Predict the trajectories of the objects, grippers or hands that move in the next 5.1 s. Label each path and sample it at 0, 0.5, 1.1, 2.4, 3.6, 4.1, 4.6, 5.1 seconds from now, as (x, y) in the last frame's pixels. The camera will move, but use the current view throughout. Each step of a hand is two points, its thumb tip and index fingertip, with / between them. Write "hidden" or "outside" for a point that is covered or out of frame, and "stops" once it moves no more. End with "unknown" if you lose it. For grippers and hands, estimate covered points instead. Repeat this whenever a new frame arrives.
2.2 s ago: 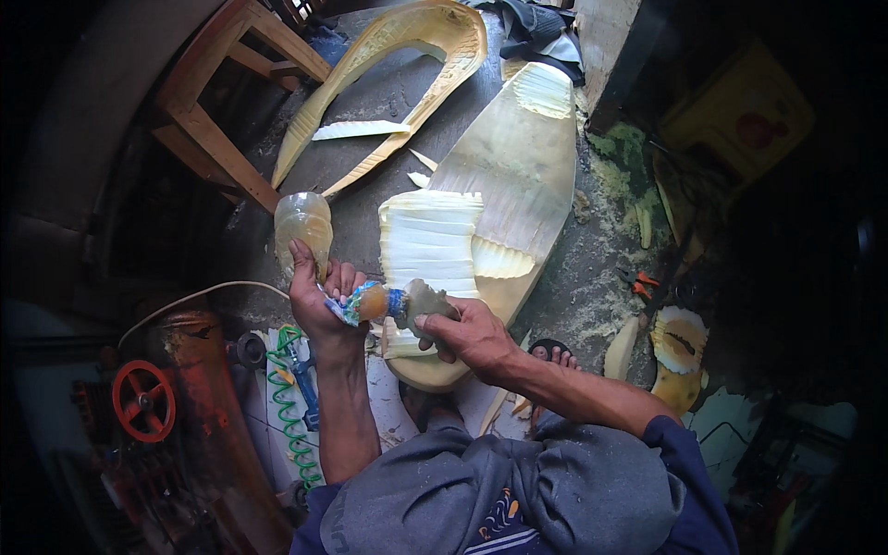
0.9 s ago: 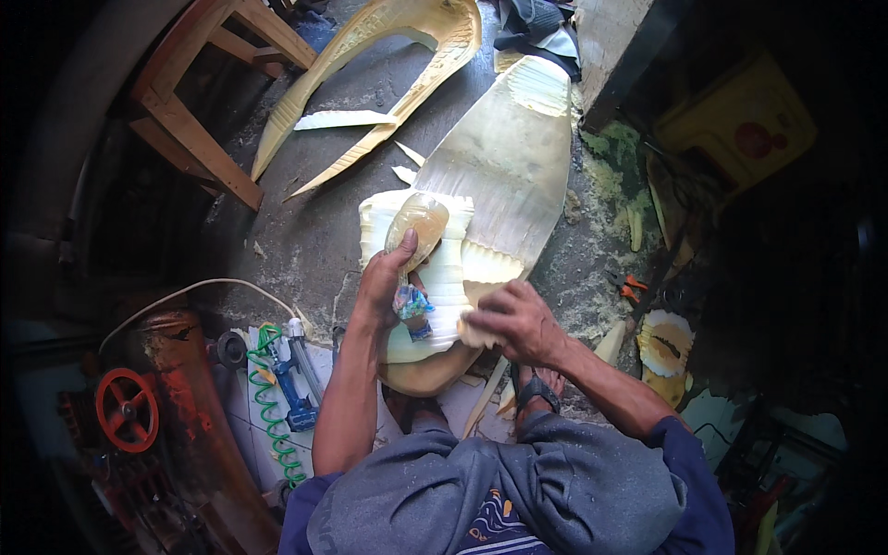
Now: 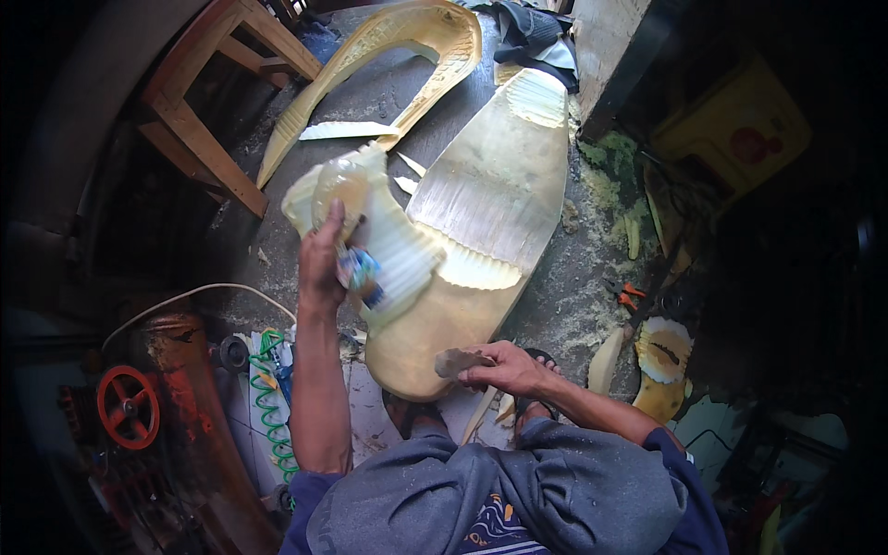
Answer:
clear plastic glue bottle with blue wrapped nozzle: (344, 215) (316, 246) (288, 218) (284, 249) (384, 275) (391, 274) (390, 273) (272, 272)
small grey glue spreader: (459, 362) (446, 320) (478, 325) (401, 306) (420, 350) (426, 364) (435, 349) (399, 310)
white ridged foam sheet: (368, 239) (343, 228) (328, 215) (426, 272) (465, 299) (469, 307) (469, 305) (477, 299)
left hand: (339, 203)/(357, 209) (317, 236)/(330, 239) (288, 212)/(298, 213) (263, 239)/(291, 263) (399, 293)/(388, 281) (404, 293)/(390, 281) (399, 289)/(390, 286) (258, 269)/(289, 279)
right hand: (462, 374)/(449, 360) (447, 331)/(434, 314) (478, 338)/(466, 317) (395, 319)/(391, 319) (435, 344)/(421, 329) (448, 358)/(426, 342) (454, 362)/(437, 340) (396, 325)/(398, 330)

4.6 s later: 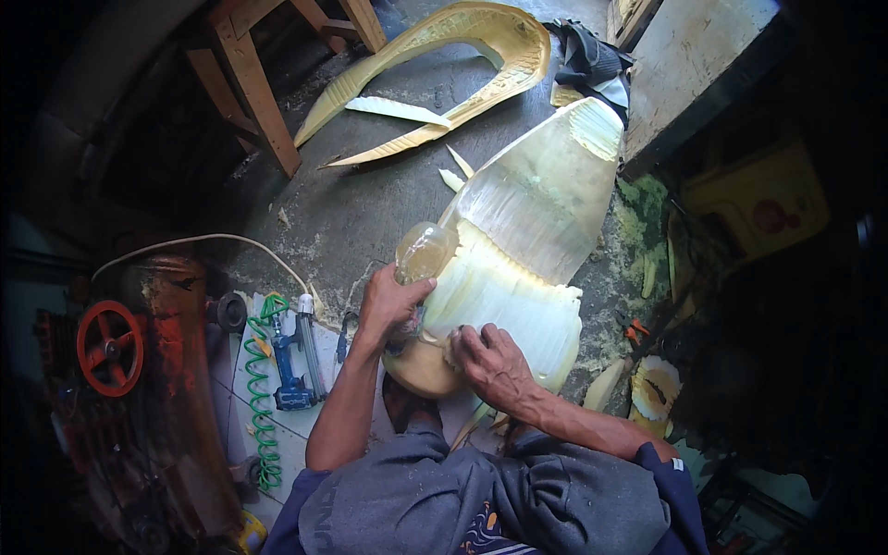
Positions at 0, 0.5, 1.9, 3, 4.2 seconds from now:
clear plastic glue bottle with blue wrapped nozzle: (422, 262) (306, 234) (440, 259) (331, 243) (393, 215)
small grey glue spreader: (454, 347) (430, 301) (455, 370) (459, 330) (501, 288)
white ridged foam sheet: (502, 309) (509, 306) (502, 310) (468, 293) (469, 302)
left hand: (429, 280)/(417, 275) (292, 227)/(322, 245) (446, 282)/(429, 260) (324, 237)/(340, 246) (386, 214)/(407, 232)
right hand: (469, 363)/(458, 338) (426, 316)/(423, 321) (476, 368)/(461, 348) (468, 348)/(451, 319) (494, 304)/(486, 284)

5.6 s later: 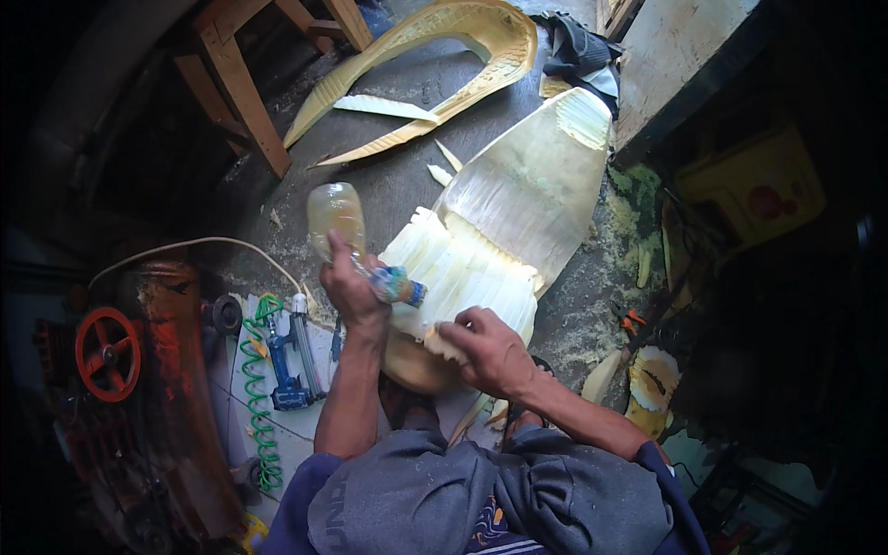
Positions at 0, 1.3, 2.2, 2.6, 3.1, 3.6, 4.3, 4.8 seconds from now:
clear plastic glue bottle with blue wrapped nozzle: (340, 233) (379, 235) (338, 229) (360, 246) (372, 246) (323, 254) (364, 237) (389, 246)
small grey glue spreader: (444, 344) (442, 358) (455, 299) (466, 280) (456, 326) (448, 363) (476, 309) (468, 339)
white ridged foam sheet: (458, 282) (462, 289) (443, 283) (443, 283) (443, 283) (428, 282) (440, 289) (435, 290)
left hand: (329, 231)/(360, 243) (376, 231)/(397, 245) (316, 227)/(347, 245) (350, 239)/(377, 250) (364, 241)/(390, 255) (307, 253)/(338, 268) (362, 234)/(381, 249) (383, 242)/(407, 256)
right hand: (460, 357)/(443, 329) (464, 348)/(451, 330) (453, 310)/(450, 298) (467, 295)/(450, 277) (470, 328)/(456, 310) (463, 365)/(450, 348) (471, 316)/(458, 302) (478, 352)/(480, 332)

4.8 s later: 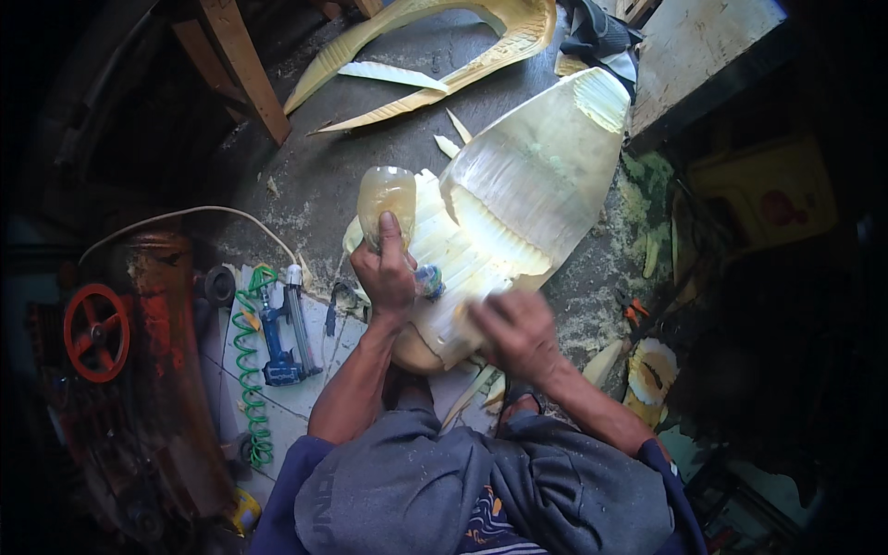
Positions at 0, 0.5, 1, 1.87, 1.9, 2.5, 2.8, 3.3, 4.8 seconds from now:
clear plastic glue bottle with blue wrapped nozzle: (390, 218) (394, 217) (393, 216) (322, 224) (320, 221) (321, 222) (336, 222) (338, 220) (259, 246)
small grey glue spreader: (469, 319) (496, 295) (440, 343) (435, 296) (436, 296) (377, 253) (413, 317) (441, 239) hidden
white ridged foam sheet: (437, 266) (452, 270) (443, 266) (413, 277) stops
left hand: (383, 214)/(409, 229) (388, 212)/(411, 230) (387, 210)/(410, 221) (300, 216)/(337, 238) (300, 215)/(334, 238) (317, 211)/(345, 210) (338, 208)/(357, 215) (339, 210)/(358, 216) (262, 238)/(270, 243)
right hand: (478, 333)/(482, 313) (489, 322)/(497, 299) (458, 347)/(452, 327) (430, 316)/(422, 323) (433, 315)/(422, 320) (388, 268)/(373, 254) (423, 327)/(415, 313) (450, 250)/(441, 235) (584, 317)/(594, 284)

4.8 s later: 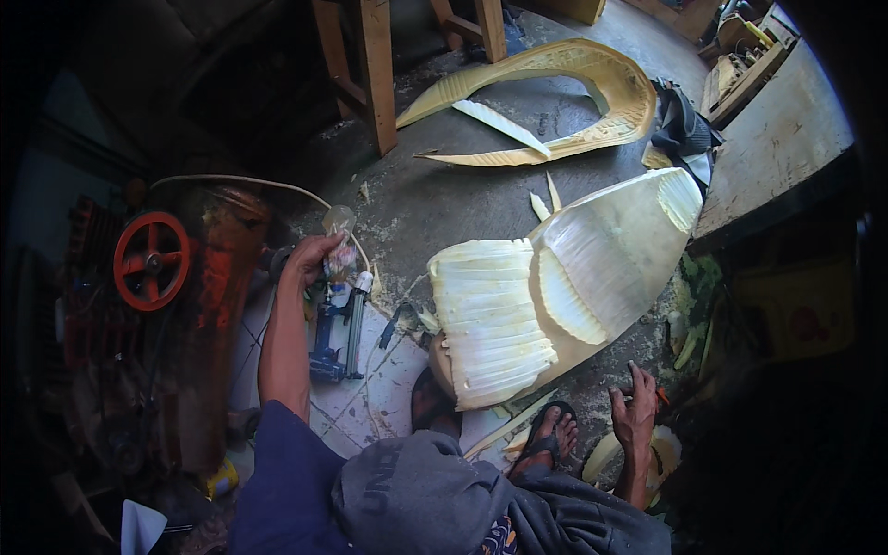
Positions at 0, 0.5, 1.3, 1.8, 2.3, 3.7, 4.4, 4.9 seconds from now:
clear plastic glue bottle with blue wrapped nozzle: (340, 243) (304, 265) (315, 265) (315, 265) (315, 265) (315, 265) (315, 265) hidden
white ridged foam sheet: (488, 319) (488, 319) (488, 319) (488, 319) (488, 319) (488, 319) (509, 371) (460, 214)
foam motorcycle seat: (583, 275) (583, 275) (584, 280) (589, 301) (586, 298) (588, 298) (589, 290) (596, 245)
left hand: (341, 236)/(346, 242) (311, 265)/(301, 275) (410, 286)/(445, 293) (431, 351)/(456, 346) (440, 354)/(460, 347) (400, 342)/(434, 340) (405, 337)/(444, 337) (324, 218)/(369, 200)
right hand: (617, 392)/(632, 364) (608, 391)/(622, 362) (546, 396)/(550, 367) (619, 377)/(634, 364) (611, 371)/(633, 357) (611, 372)/(628, 358) (614, 362)/(606, 358) (597, 307)/(553, 286)

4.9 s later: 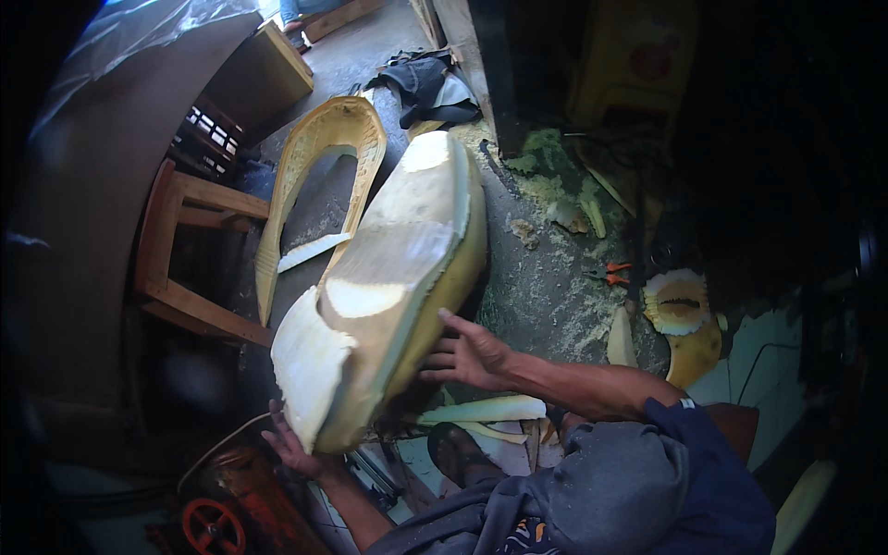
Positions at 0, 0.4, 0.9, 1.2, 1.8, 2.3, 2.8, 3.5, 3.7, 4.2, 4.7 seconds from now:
white ridged foam sheet: (308, 364) (271, 348) (270, 345) (270, 342) (270, 344) (271, 344) (274, 344) (284, 353) (287, 354) (438, 388) (435, 396)
foam motorcycle seat: (400, 277) (381, 259) (378, 259) (377, 260) (377, 263) (377, 264) (377, 265) (370, 269) (368, 270) (447, 280) (446, 283)
left hand: (264, 432)/(275, 398) (233, 403)/(251, 378) (231, 401)/(250, 377) (229, 399)/(251, 377) (231, 399)/(255, 375) (232, 397)/(256, 374) (233, 400)/(258, 375) (255, 411)/(277, 385) (259, 416)/(282, 388) (388, 438)/(410, 429) (375, 413)/(379, 397)
right hand: (446, 311)/(420, 325) (382, 327)/(368, 329) (379, 335)/(368, 330) (380, 337)/(370, 333) (385, 337)/(374, 334) (386, 338)/(375, 335) (389, 337)/(376, 334) (403, 325)/(387, 328) (412, 321)/(396, 326) (532, 302)/(524, 301) (529, 393)/(501, 383)

